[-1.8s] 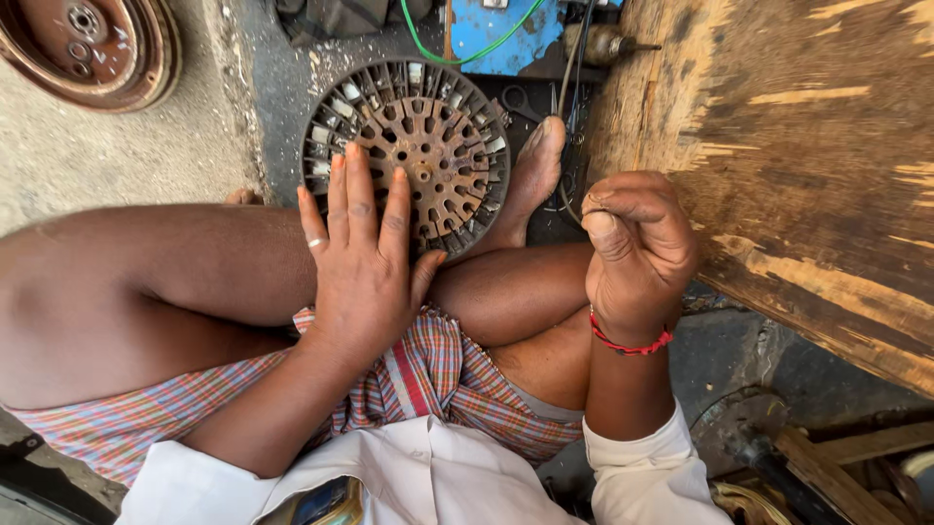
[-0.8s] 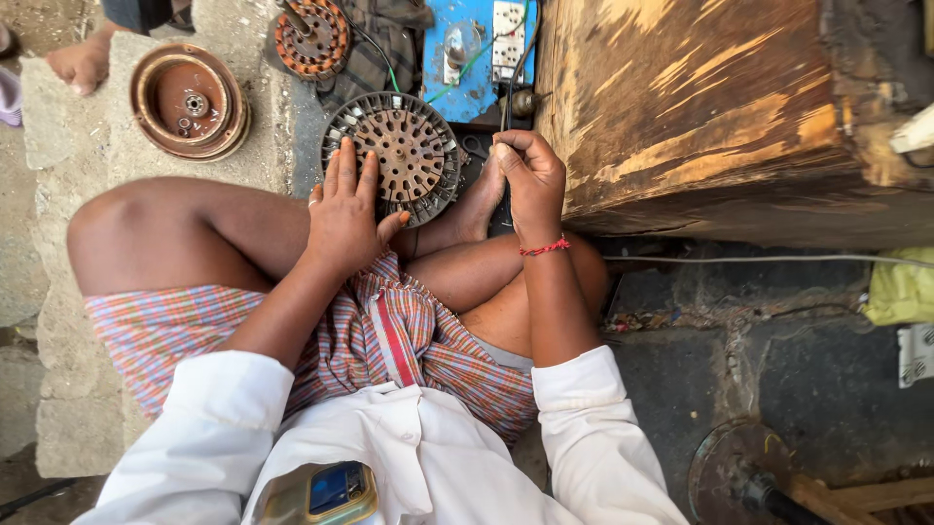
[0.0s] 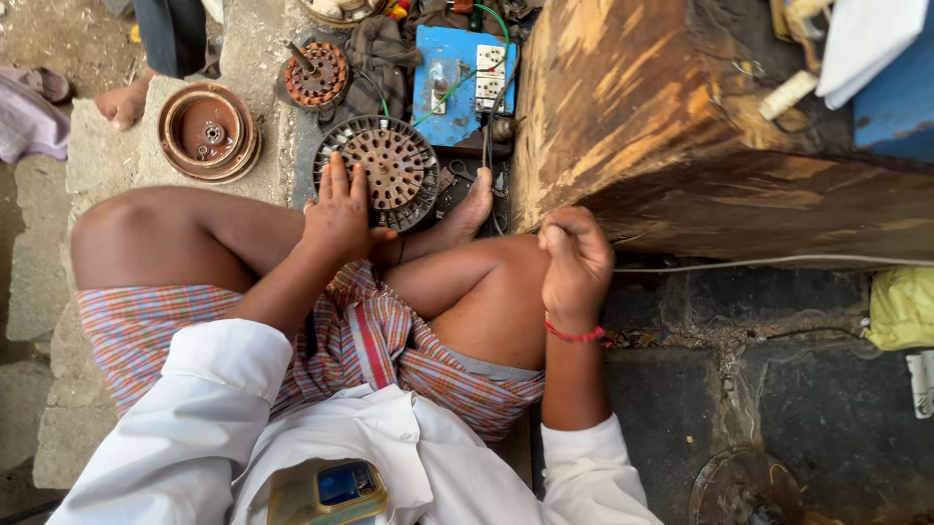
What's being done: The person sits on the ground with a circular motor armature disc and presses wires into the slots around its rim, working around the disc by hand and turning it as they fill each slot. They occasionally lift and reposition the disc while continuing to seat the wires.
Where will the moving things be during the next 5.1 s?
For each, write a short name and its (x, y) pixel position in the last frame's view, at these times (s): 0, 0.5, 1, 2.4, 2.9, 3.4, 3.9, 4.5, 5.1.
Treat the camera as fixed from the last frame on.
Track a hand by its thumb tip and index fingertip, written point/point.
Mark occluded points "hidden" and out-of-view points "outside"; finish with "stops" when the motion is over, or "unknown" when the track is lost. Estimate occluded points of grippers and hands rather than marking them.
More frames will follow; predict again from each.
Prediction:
thin metal pick tool: (552, 226) (598, 267) (574, 264) hidden hidden hidden hidden hidden hidden
left hand: (395, 238)/(355, 160) (397, 230)/(355, 153) (396, 236)/(355, 159) (356, 152)/(321, 134) (371, 179)/(325, 138) (371, 175)/(332, 138) stops
right hand: (551, 229)/(551, 224) (593, 274)/(594, 268) (574, 269)/(573, 263) (437, 150)/(438, 144) (373, 144)/(371, 139) (370, 158)/(359, 150) (375, 166)/(361, 162) (370, 163)/(359, 160) (372, 157)/(360, 154)

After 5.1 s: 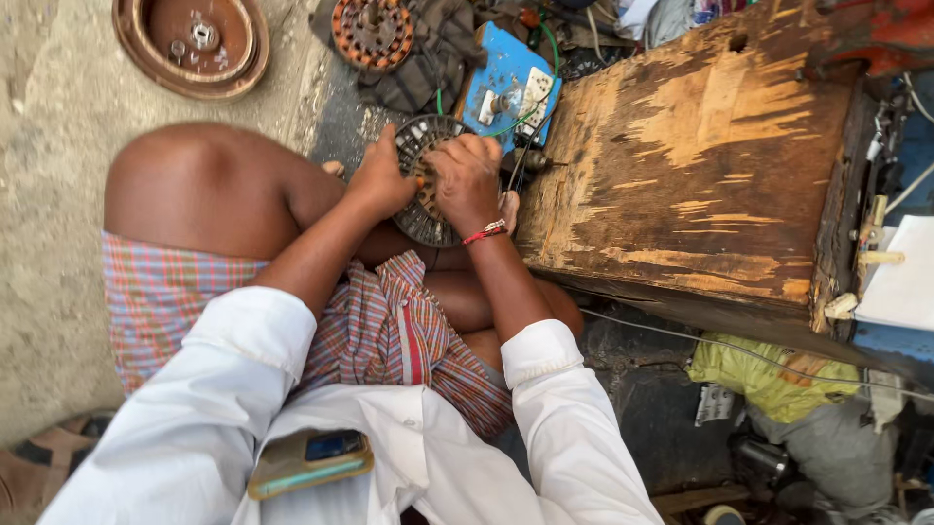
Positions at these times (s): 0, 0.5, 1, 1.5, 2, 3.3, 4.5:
right hand: (444, 167)/(433, 160) (447, 177)/(435, 172) (448, 174)/(434, 168) (441, 168)/(430, 161) (448, 188)/(436, 181) (439, 185)/(431, 174) (439, 191)/(432, 174)

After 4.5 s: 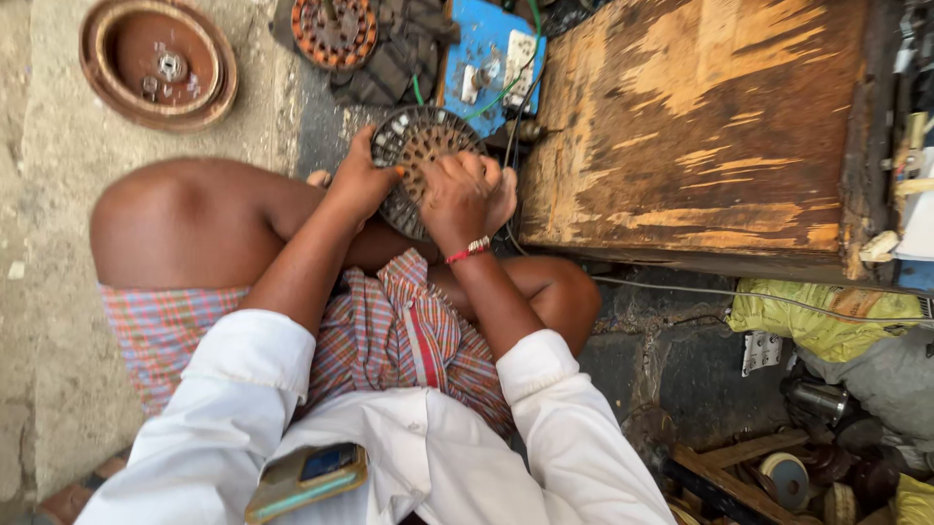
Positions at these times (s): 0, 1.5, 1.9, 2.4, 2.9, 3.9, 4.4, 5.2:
round slotted motor armature disc: (426, 172) (426, 171) (428, 171) (422, 179) (418, 192) (409, 172) (402, 165) (443, 208)
thin metal pick tool: hidden hidden hidden (497, 166) (527, 181) (463, 174) (472, 176) (531, 230)
left hand: (406, 165)/(380, 116) (403, 160)/(368, 126) (402, 156)/(375, 123) (377, 173)/(351, 131) (378, 182)/(354, 143) (399, 149)/(380, 147) (392, 152)/(370, 136) (447, 223)/(426, 162)
right hand: (427, 184)/(417, 168) (425, 192)/(411, 181) (427, 200)/(416, 195) (500, 179)/(500, 173) (544, 189)/(546, 183) (474, 176)/(475, 171) (476, 179)/(469, 178) (539, 252)/(530, 238)

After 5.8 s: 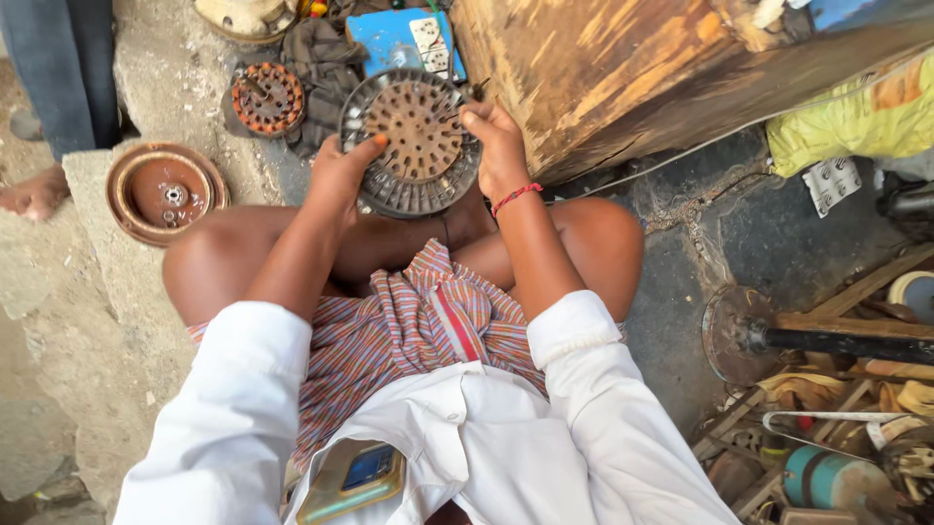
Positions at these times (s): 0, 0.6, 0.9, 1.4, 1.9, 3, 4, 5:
round slotted motor armature disc: (410, 143) (359, 164) stops
left hand: (390, 121)/(381, 113) (336, 140)/(335, 139) (338, 144)/(331, 149) (119, 346)/(65, 369) (268, 439)/outside (500, 203)/(394, 165) unknown
right hand: (454, 91)/(453, 81) (367, 110)/(368, 105) (366, 104)/(368, 96) (565, 95)/(564, 87) (631, 172)/(630, 167) (672, 318)/(675, 315) (705, 346)/(712, 343) (741, 224)/(750, 221)

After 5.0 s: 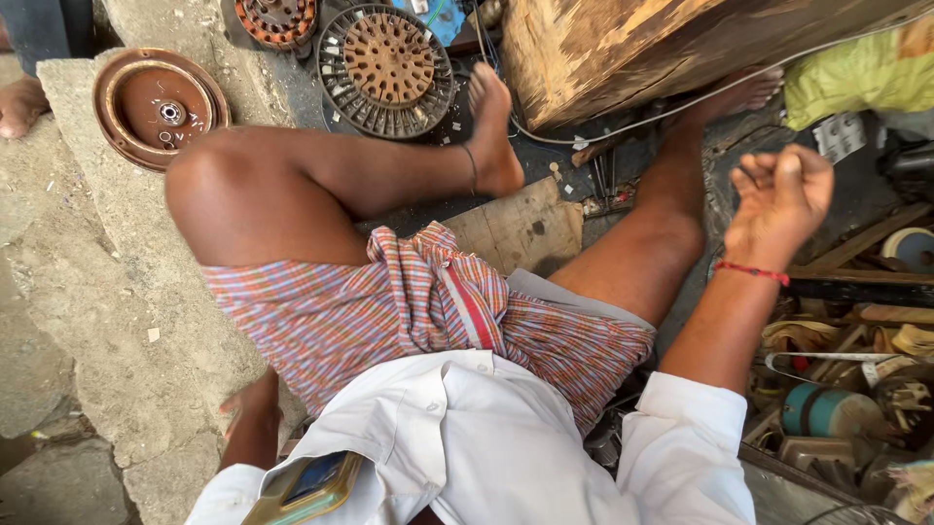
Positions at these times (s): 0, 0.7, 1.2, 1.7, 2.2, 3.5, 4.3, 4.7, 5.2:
round slotted motor armature disc: (384, 73) (384, 73) (384, 73) (384, 73) (383, 79) (469, 128) stops
left hand: (509, 117)/(371, 118) (274, 305)/(202, 406) (272, 310)/(187, 412) (234, 245)/(251, 251) (312, 16)/(310, 31) (481, 162)/(449, 87) (473, 172)/(445, 87) (467, 173)/(444, 87) (465, 174)/(445, 89)
right hand: (787, 154)/(795, 152) outside/(475, 1) (484, 36)/(485, 35) (500, 95)/(494, 95) (454, 55)/(448, 44) (501, 122)/(498, 112) (488, 133)/(482, 125) stops

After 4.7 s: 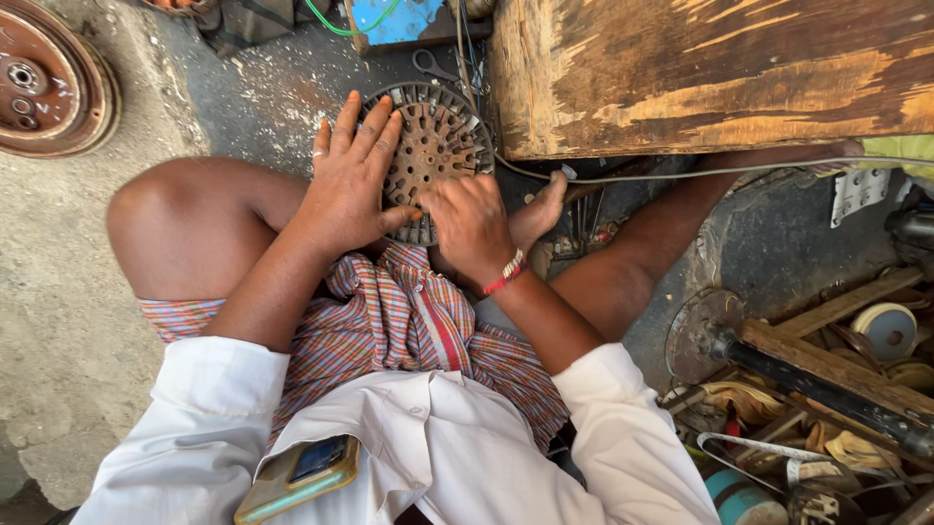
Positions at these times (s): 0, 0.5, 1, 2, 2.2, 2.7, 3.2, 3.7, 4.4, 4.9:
right hand: (431, 198)/(423, 189) (434, 193)/(426, 182) (432, 199)/(422, 188) (431, 195)/(425, 187) (434, 202)/(422, 190) (427, 200)/(420, 188) (436, 198)/(429, 185) (432, 203)/(421, 191) (444, 220)/(435, 210) (441, 204)/(434, 192)

